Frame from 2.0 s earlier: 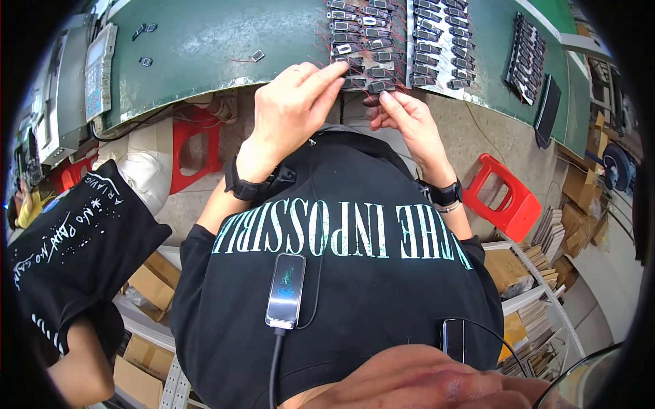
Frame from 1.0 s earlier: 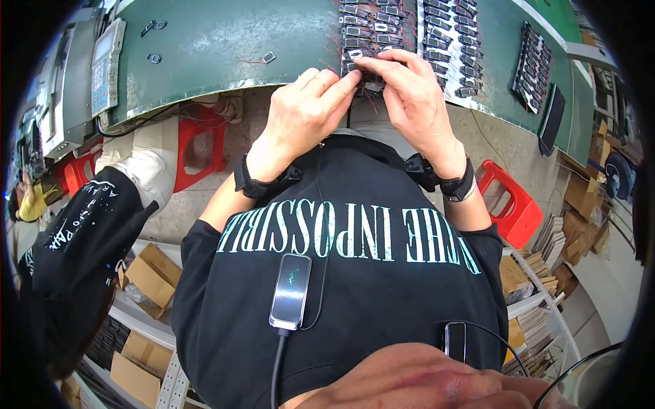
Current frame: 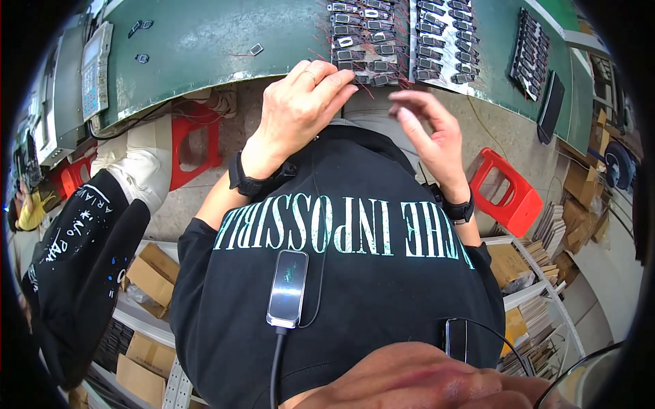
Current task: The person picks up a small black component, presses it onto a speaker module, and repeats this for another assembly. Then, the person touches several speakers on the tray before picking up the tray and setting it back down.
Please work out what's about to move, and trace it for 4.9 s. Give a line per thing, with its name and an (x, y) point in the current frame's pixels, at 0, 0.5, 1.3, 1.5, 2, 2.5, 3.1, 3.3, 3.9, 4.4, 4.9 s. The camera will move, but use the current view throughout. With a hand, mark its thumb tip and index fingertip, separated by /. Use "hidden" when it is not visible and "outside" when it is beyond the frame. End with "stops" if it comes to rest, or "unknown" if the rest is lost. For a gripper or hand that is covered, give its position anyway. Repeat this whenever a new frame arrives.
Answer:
metal tray of speaker modules with black pads and red wires: (365, 31) (365, 31) (377, 16) (375, 14) (369, 11) (376, 7) (456, 28) (454, 30) (455, 35) (449, 29) (449, 29)
left hand: (348, 89)/(349, 74) outside outside outside outside outside outside outside outside outside (295, 21)/(303, 11)
right hand: (406, 108)/(395, 95) (386, 92)/(368, 92) (400, 92)/(376, 87) (402, 90)/(377, 88) (409, 91)/(383, 86) (427, 104)/(402, 86) (494, 117)/(478, 94) (502, 118)/(486, 91) (490, 117)/(478, 93) (497, 131)/(491, 109) (442, 104)/(449, 62)

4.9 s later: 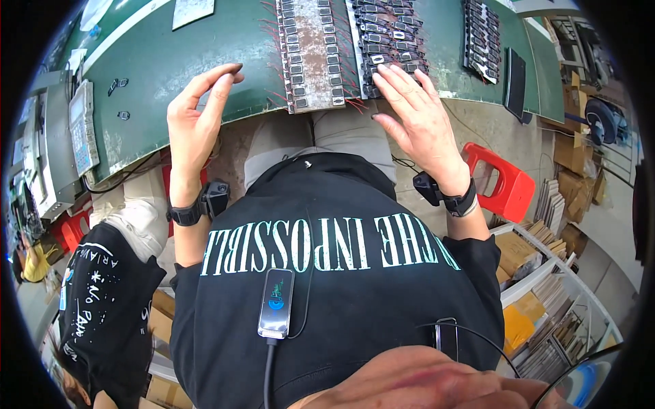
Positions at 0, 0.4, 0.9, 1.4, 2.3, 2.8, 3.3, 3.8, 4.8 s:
left hand: (229, 79)/(236, 67) (243, 77)/(249, 67) (254, 79)/(260, 68) (261, 83)/(267, 73) (369, 104)/(386, 85) (374, 103)/(390, 84) (299, 71)/(309, 53) (175, 88)/(175, 76) (197, 84)/(197, 72)
right hand: (382, 116)/(377, 75) (379, 110)/(375, 70) (385, 111)/(381, 71) (390, 108)/(382, 74) (415, 90)/(396, 65) (413, 76)/(388, 51) (411, 47)/(380, 23) (401, 12)/outside (409, 105)/(403, 92)

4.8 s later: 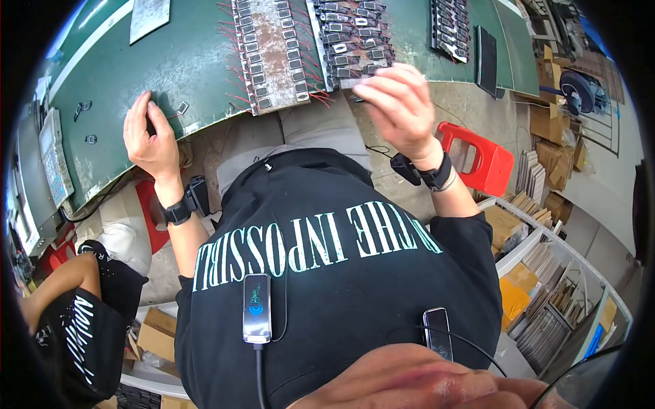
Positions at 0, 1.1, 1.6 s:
left hand: (150, 107)/(148, 95) (361, 96)/(353, 46) (361, 96)/(349, 47)
right hand: (372, 98)/(363, 86) (391, 103)/(387, 88) (385, 110)/(379, 95)

